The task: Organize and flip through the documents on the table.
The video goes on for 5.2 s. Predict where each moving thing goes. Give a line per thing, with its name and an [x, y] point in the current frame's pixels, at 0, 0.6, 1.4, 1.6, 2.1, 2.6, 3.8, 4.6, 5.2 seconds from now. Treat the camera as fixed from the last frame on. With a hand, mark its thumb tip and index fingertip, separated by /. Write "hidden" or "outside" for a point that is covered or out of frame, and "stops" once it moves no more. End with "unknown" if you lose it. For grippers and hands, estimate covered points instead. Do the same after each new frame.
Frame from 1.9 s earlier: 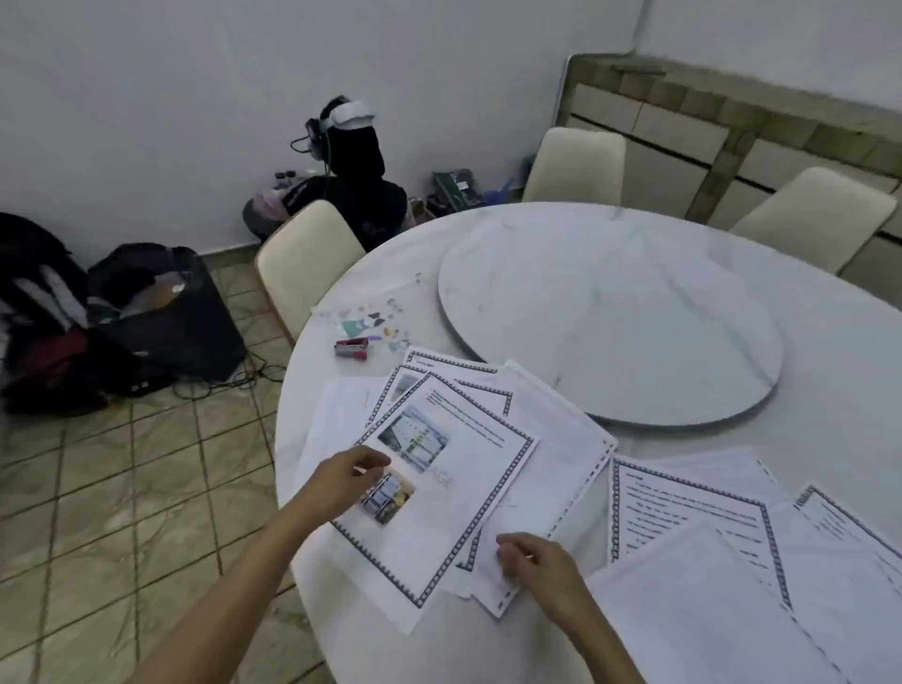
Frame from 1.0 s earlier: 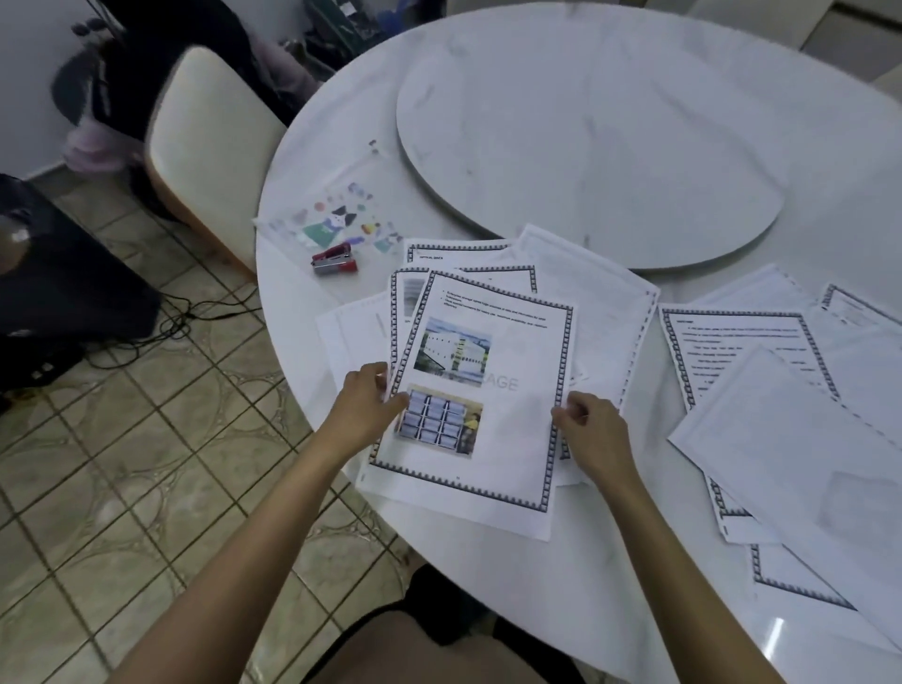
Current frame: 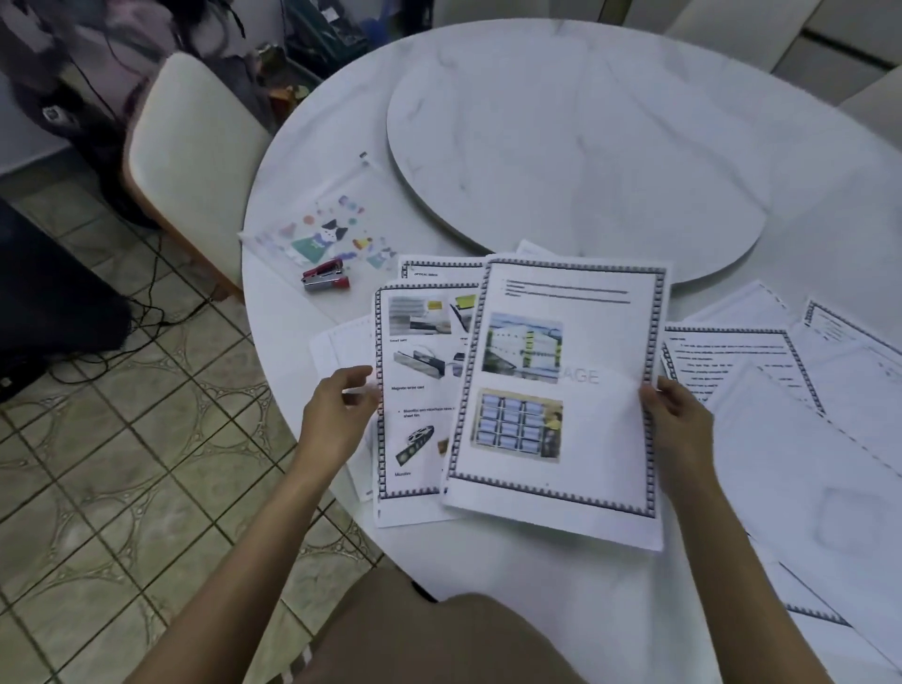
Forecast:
printed sheet with two photos: [560, 394] [624, 413] [591, 423] [590, 422] [591, 424] [579, 422] hidden hidden hidden
printed sheet with card and microfilm pictures: [426, 395] [426, 395] [472, 401] [464, 392] [428, 388] [381, 338] [573, 426] [666, 428] [670, 437]
printed sheet with cassette tape pictures: [342, 348] [342, 348] [342, 348] [342, 348] [342, 348] [342, 348] [342, 348] [429, 371] [424, 364]
left hand: [378, 382]/[369, 362] [385, 373]/[364, 351] [404, 365]/[408, 355] [386, 356]/[390, 340] [331, 353]/[336, 333] [263, 305]/[278, 284] [449, 394]/[455, 371] [476, 466]/[472, 412] [462, 413]/[452, 422]
right hand: [643, 388]/[639, 379] [704, 424]/[700, 416] [674, 436]/[668, 426] [672, 435]/[668, 425] [673, 433]/[669, 426] [662, 429]/[659, 418] [636, 428]/[623, 424] [740, 455]/[732, 444] [732, 462]/[725, 452]

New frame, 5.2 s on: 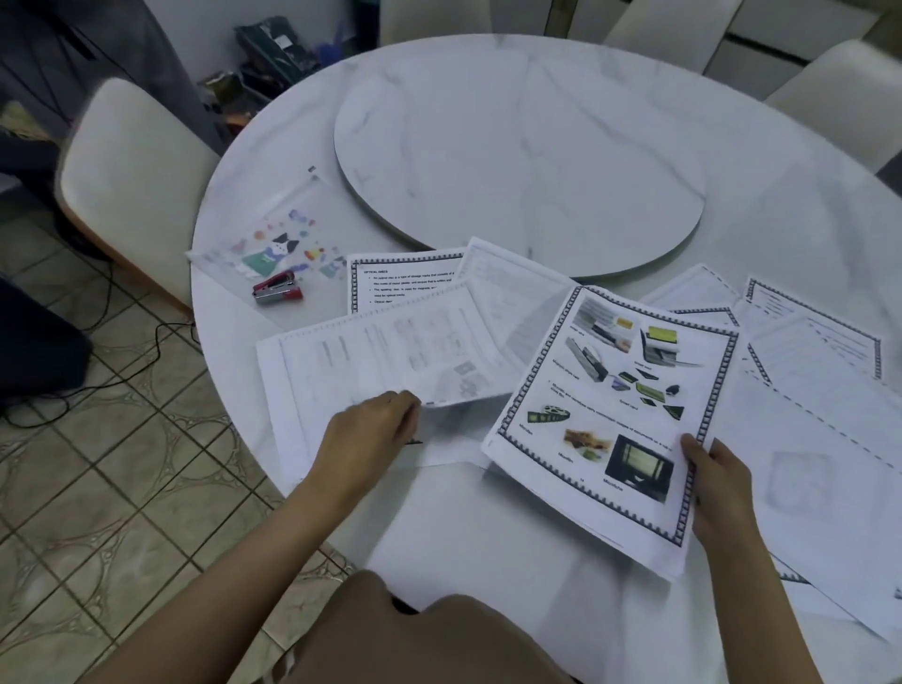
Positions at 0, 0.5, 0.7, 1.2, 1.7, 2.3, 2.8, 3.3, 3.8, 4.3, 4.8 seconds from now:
printed sheet with card and microfilm pictures: [620, 415] [608, 408] [602, 407] [588, 407] [592, 410] [589, 410] [589, 411] [587, 411] [587, 411] [588, 406] hidden
printed sheet with cassette tape pictures: [381, 367] [254, 277] [235, 334] [257, 369] [406, 318] [367, 359] [362, 365] [352, 339] [390, 319] [440, 358] [488, 407]
left hand: [414, 408]/[408, 420] [208, 283]/[231, 283] [180, 342]/[210, 339] [232, 339]/[236, 331] [390, 282]/[403, 275] [295, 349]/[300, 359] [288, 357]/[294, 355] [274, 334]/[268, 317] [304, 310]/[313, 297] [355, 333]/[369, 328] [406, 374]/[422, 377]
right hand: [684, 435]/[678, 426] [671, 432]/[664, 425] [667, 432]/[658, 425] [654, 433]/[646, 425] [659, 440]/[651, 437] [654, 439]/[647, 431] [655, 438]/[649, 430] [653, 437]/[646, 431] [645, 436]/[636, 429] [606, 410]/[602, 399] [573, 400]/[555, 387]

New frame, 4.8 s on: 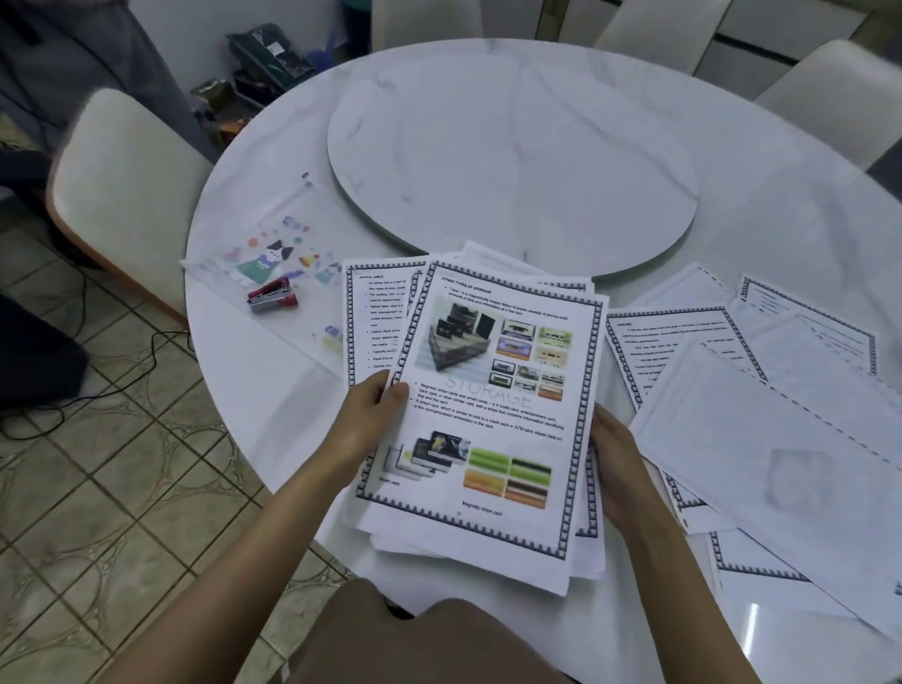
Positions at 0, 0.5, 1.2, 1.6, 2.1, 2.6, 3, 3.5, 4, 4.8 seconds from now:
printed sheet with cassette tape pictures: [486, 412] [485, 404] [619, 391] [665, 400] [643, 414] [628, 419] [626, 420] [649, 398] [656, 395] [654, 382]
printed sheet with blue table: [500, 262] [500, 262] [500, 262] [500, 262] [500, 262] [505, 353] [524, 359] [368, 203] [424, 360] [424, 367]
left hand: [403, 380]/[419, 382] [400, 383]/[412, 381] [372, 381]/[387, 361] [390, 362]/[393, 340] [421, 347]/[410, 335] [437, 344]/[429, 341] [464, 354]/[467, 364] [375, 210]/[377, 216] [470, 335]/[463, 339] [356, 356]/[323, 329]
right hand: [571, 402]/[553, 390] [560, 414]/[546, 399] [674, 427]/[666, 420] [712, 449]/[705, 441] [693, 457]/[685, 450] [679, 459]/[668, 450] [680, 458]/[671, 448] [706, 442]/[699, 429] [712, 436]/[708, 421] [708, 424]/[704, 408]

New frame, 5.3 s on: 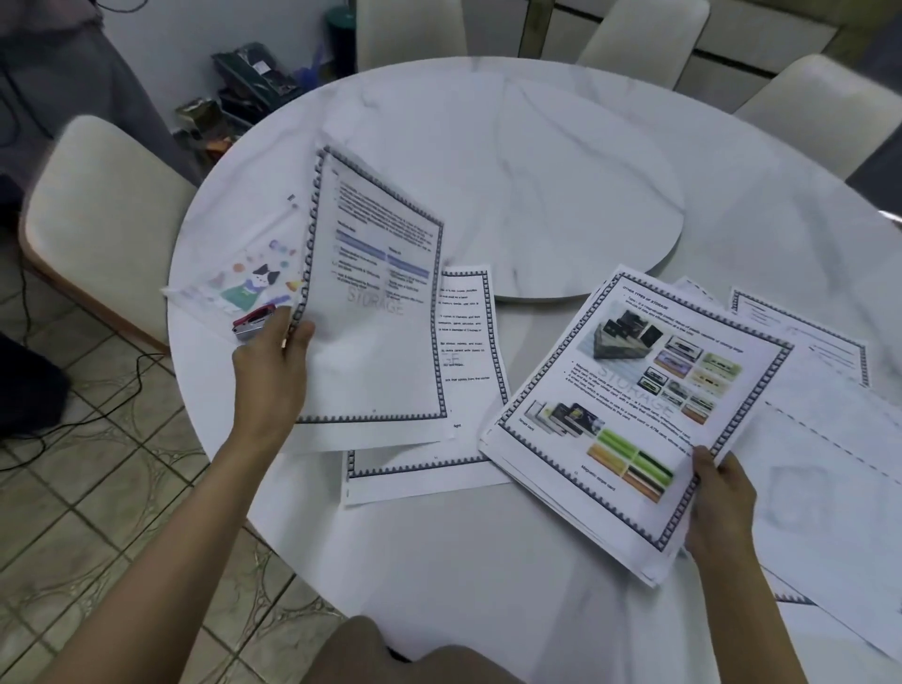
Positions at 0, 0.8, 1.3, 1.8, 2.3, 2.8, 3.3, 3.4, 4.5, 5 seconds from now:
printed sheet with cassette tape pictures: [641, 409] [586, 481] [584, 455] [635, 393] [755, 397] [716, 392] [695, 387] [695, 385] hidden hidden
printed sheet with blue table: [374, 303] [489, 413] [489, 427] [529, 404] [625, 412] [593, 417] [578, 413] [577, 411] hidden hidden
text sheet headed Optical Discs: [458, 388] [458, 388] [458, 388] [458, 388] [458, 388] [459, 417] [438, 400] [422, 381] [482, 399] [492, 419]
left hand: [303, 319]/[299, 316] [416, 383]/[424, 391] [433, 441]/[421, 408] [399, 387]/[390, 364] [393, 378]/[377, 357] [410, 391]/[401, 380] [375, 378]/[375, 359] [347, 366]/[346, 346] [390, 393]/[399, 382] [419, 395]/[424, 373]
right hand: [700, 449]/[696, 434] [586, 439]/[575, 436] [578, 445]/[565, 436] [612, 436]/[605, 428] [705, 460]/[701, 450] [671, 465]/[659, 468] [656, 459]/[649, 474] [656, 459]/[646, 468] [579, 432]/[564, 409] [564, 425]/[553, 410]

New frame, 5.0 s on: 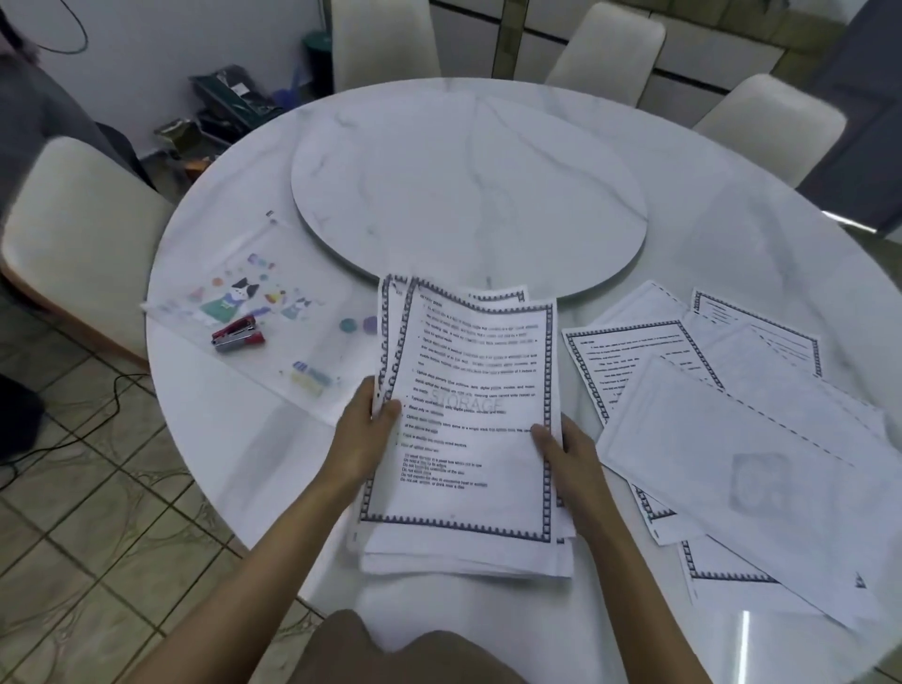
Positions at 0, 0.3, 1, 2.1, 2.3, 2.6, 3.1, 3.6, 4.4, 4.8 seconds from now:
text sheet headed Optical Discs: [465, 416] [505, 278] [508, 323] [454, 429] [448, 425] stops
printed sheet with hard disk diagram: [736, 468] [736, 468] [736, 468] [736, 468] [736, 468] [736, 468] [736, 468] [768, 468] [871, 388] [793, 462]
left hand: [395, 397]/[400, 376] [395, 292]/[388, 256] [417, 354]/[409, 326] [382, 450]/[366, 422] [376, 446]/[367, 410] [477, 445]/[482, 408] [675, 536]/[687, 485] [745, 512]/[714, 509] [879, 365]/outside [712, 452]/[698, 429]
right hand: [534, 420]/[524, 406] [570, 343]/[569, 326] [565, 381]/[571, 357] [545, 464]/[541, 442] [569, 462]/[559, 440] [638, 465]/[626, 447] [801, 477]/[784, 463] [866, 477]/[855, 464] outside [876, 484]/[857, 475]

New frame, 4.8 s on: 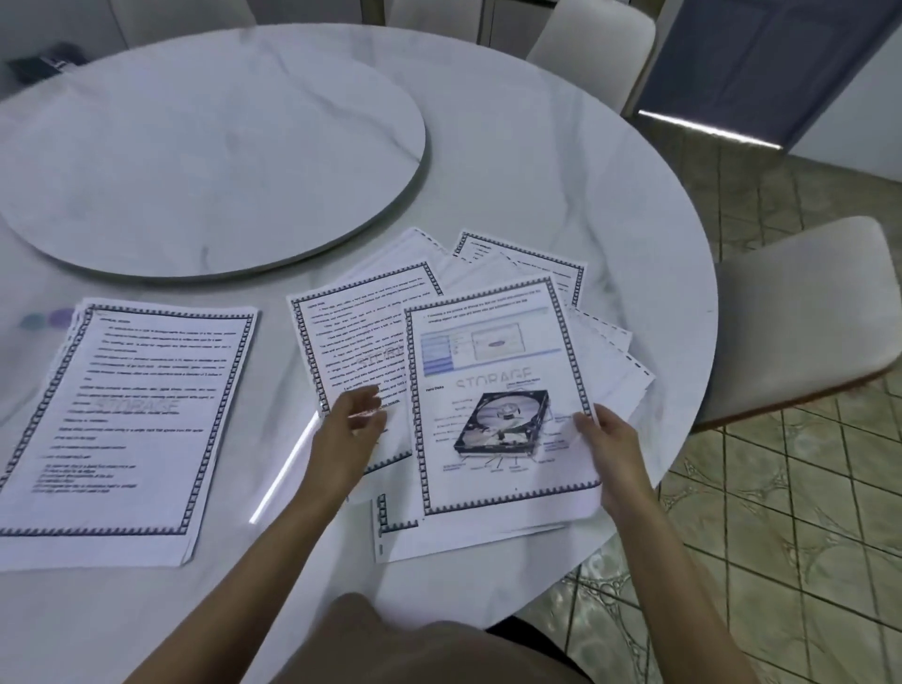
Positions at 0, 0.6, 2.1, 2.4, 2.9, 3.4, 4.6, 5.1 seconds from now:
printed sheet with hard disk diagram: [500, 402] [489, 398] [244, 463] [253, 466] [256, 463] [252, 461] [251, 459] [257, 446]
bordered text sheet with two-column list: [364, 360] [364, 360] [364, 360] [364, 360] [364, 360] [368, 374] [424, 352] [398, 340]
left hand: [381, 407]/[379, 383] [378, 409]/[372, 390] [154, 460]/[168, 441] [160, 475]/[171, 453] [162, 471]/[170, 445] [158, 475]/[169, 449] [156, 471]/[165, 444] [160, 458]/[171, 435]
right hand: [574, 413]/[563, 406] [568, 418]/[555, 414] [460, 399]/[501, 367] [446, 410]/[490, 388] [446, 413]/[496, 388] [447, 412]/[500, 385] [529, 391]/[527, 379] [508, 389]/[504, 375]

